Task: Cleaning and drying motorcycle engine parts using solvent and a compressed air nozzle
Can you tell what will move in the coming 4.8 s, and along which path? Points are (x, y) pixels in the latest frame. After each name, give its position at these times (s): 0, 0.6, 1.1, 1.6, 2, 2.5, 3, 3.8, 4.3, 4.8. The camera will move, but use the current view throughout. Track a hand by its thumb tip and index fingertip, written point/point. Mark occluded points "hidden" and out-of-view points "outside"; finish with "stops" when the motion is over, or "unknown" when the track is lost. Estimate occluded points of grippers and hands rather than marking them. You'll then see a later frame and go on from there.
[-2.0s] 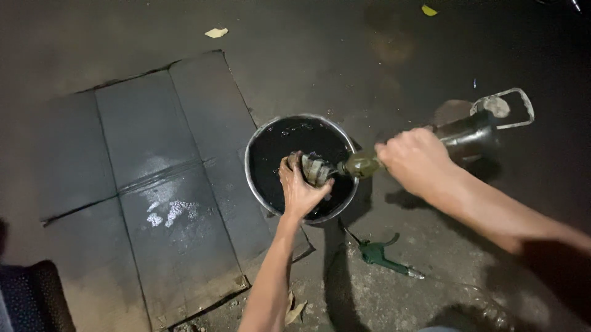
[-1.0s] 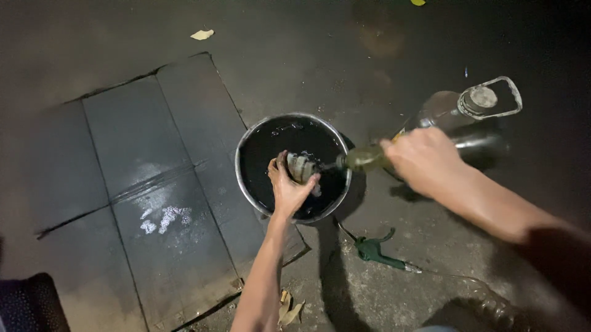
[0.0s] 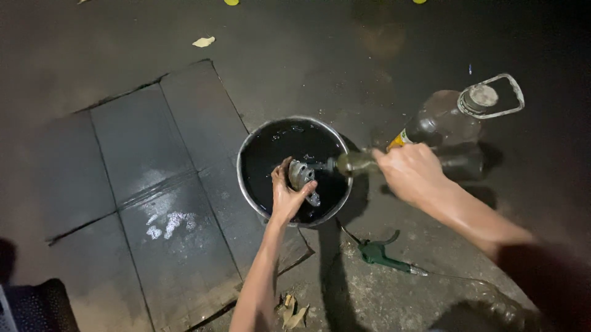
small plastic solvent squeeze bottle: (416, 163) (420, 166) (425, 170) (425, 183) (429, 184) (431, 199) (432, 188) (391, 194) (393, 182) (375, 162)
stack of grey metal engine parts: (301, 176) (282, 175) (284, 180) (283, 180) (287, 179) (291, 175) (296, 177) (297, 174) (294, 147) (290, 149)
left hand: (318, 186)/(291, 159) (273, 163)/(283, 164) (271, 170)/(280, 169) (268, 166)/(280, 167) (272, 158)/(285, 168) (273, 150)/(287, 155) (295, 159)/(289, 163) (300, 169)/(287, 162) (317, 156)/(281, 127) (312, 155)/(277, 132)
right hand: (390, 164)/(386, 162) (395, 167)/(383, 161) (398, 170)/(393, 168) (402, 179)/(398, 174) (408, 190)/(400, 174) (412, 193)/(401, 188) (410, 188)/(404, 178) (403, 213)/(396, 193) (380, 190)/(393, 185) (380, 201)/(386, 202)

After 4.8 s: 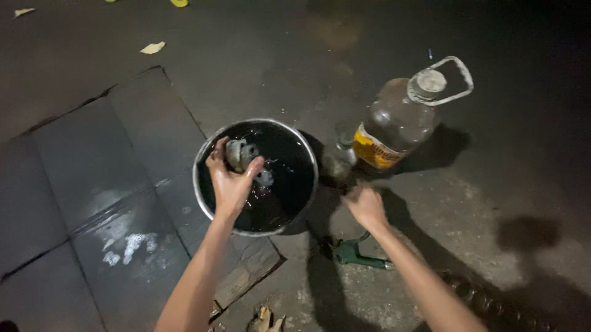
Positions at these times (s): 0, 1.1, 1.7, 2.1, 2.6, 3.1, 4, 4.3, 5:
stack of grey metal engine parts: (243, 157) (246, 155) (196, 154) (105, 221) (122, 230) (143, 221) (135, 219) (132, 231) (110, 239)
green compressed air blow gun: (350, 253) (341, 292) (255, 270) (201, 236) (162, 242) (163, 226) (192, 250) (185, 262) (191, 256)
left hand: (267, 161)/(228, 139) (263, 163)/(229, 136) (205, 153)/(184, 143) (137, 216)/(90, 210) (148, 233)/(106, 225) (168, 226)/(122, 208) (146, 213)/(126, 216) (111, 215)/(125, 219) (81, 221)/(109, 225)
right hand: (351, 199)/(358, 199) (352, 305)/(352, 291) (259, 277)/(266, 274) (205, 254)/(223, 260) (170, 258)/(198, 256) (172, 237)/(191, 245) (204, 259)/(218, 259) (199, 270)/(212, 270) (207, 265)/(221, 264)

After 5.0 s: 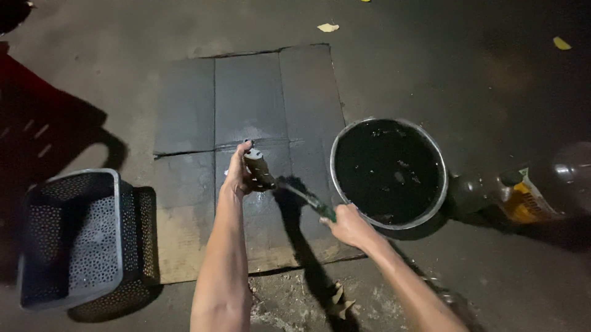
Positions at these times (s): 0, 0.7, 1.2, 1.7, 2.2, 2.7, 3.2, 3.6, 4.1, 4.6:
stack of grey metal engine parts: (258, 167) (259, 165) (251, 165) (246, 162) (248, 162) (248, 166) (247, 165) (260, 168) (258, 167) (255, 165)
green compressed air blow gun: (324, 210) (311, 187) (311, 194) (311, 210) (311, 196) (315, 199) (324, 210) (320, 196) (322, 183) (303, 217)
left hand: (251, 143)/(258, 156) (249, 149)/(264, 160) (235, 146)/(258, 156) (220, 149)/(242, 157) (228, 146)/(246, 162) (228, 145)/(245, 156) (223, 146)/(245, 158) (256, 152)/(261, 161) (250, 151)/(264, 156) (233, 145)/(255, 155)
right hand: (326, 225)/(334, 229) (312, 198)/(320, 204) (305, 207)/(315, 215) (313, 219)/(320, 225) (305, 210)/(317, 214) (310, 210)/(318, 214) (317, 223)/(324, 226) (313, 212)/(323, 217) (318, 196)/(327, 204) (301, 229)/(310, 228)

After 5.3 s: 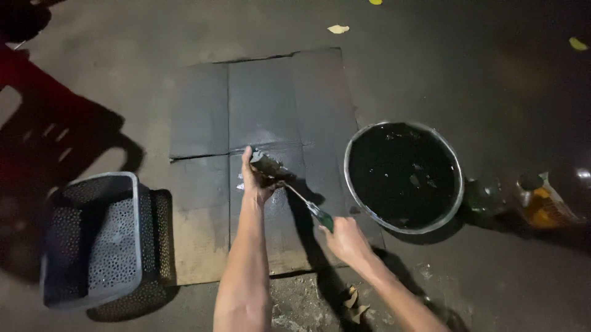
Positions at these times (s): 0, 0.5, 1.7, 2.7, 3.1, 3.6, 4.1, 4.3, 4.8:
stack of grey metal engine parts: (269, 167) (91, 212) (126, 247) (126, 247) (126, 247) hidden hidden hidden hidden
green compressed air blow gun: (323, 219) (323, 232) (419, 255) (428, 252) stops
left hand: (248, 143)/(265, 153) (83, 195)/(88, 196) (155, 239)/(134, 232) (401, 193)/(394, 191) (380, 189)/(375, 188) (365, 167)/(361, 164) (362, 167)/(358, 166) (370, 168)/(367, 171) (388, 185)/(382, 192)
right hand: (323, 233)/(331, 232) (325, 242)/(331, 235) (436, 277)/(437, 268) (405, 268)/(398, 261) (450, 240)/(457, 236) (412, 189)/(416, 183) (411, 185)/(412, 189) (415, 194)/(415, 198) (397, 198)/(397, 199)

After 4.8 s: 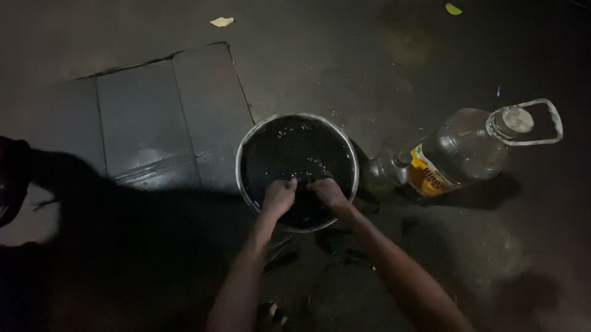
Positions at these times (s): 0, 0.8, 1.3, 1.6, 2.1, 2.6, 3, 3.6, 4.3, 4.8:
handful of dark oily bolts: hidden (285, 186) (290, 176) (285, 187) (282, 180) (286, 190) (274, 180) (269, 180) (280, 189) (276, 178)
left hand: (294, 184)/(292, 192) (295, 183)/(290, 182) (299, 176)/(296, 173) (290, 178)/(283, 175) (297, 178)/(289, 174) (255, 153)/(291, 160) (282, 174)/(279, 170) (276, 178)/(273, 172) (291, 183)/(283, 180) (290, 177)/(283, 179)
right hand: (310, 194)/(312, 195) (318, 169)/(319, 158) (296, 174)/(294, 166) (310, 137)/(312, 129) (322, 143)/(324, 132) (287, 179)/(285, 169) (306, 178)/(304, 170) (313, 194)/(311, 193) (283, 143)/(281, 135) (310, 151)/(310, 138)

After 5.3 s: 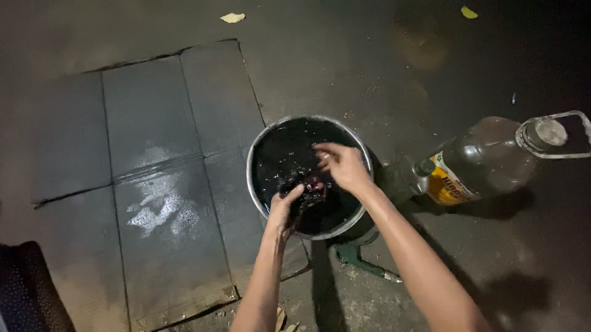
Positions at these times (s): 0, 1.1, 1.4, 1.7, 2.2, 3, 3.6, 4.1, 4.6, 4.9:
handful of dark oily bolts: (303, 187) (293, 195) (291, 193) (288, 193) (280, 190) (283, 194) (297, 195) (296, 192) (288, 191) (291, 191)
left hand: (311, 180)/(305, 182) (307, 188)/(299, 189) (299, 192)/(292, 193) (298, 190)/(290, 191) (291, 182)/(282, 186) (293, 188)/(283, 188) (304, 197)/(295, 194) (261, 170)/(293, 172) (249, 167)/(279, 170) (250, 166)/(281, 169)
right hand: (326, 160)/(318, 153) (345, 176)/(344, 165) (344, 173)/(349, 169) (336, 182)/(340, 178) (303, 178)/(306, 169) (329, 170)/(326, 168) (305, 183)/(312, 184) (291, 210)/(310, 181) (313, 173)/(319, 156) (325, 167)/(326, 160)

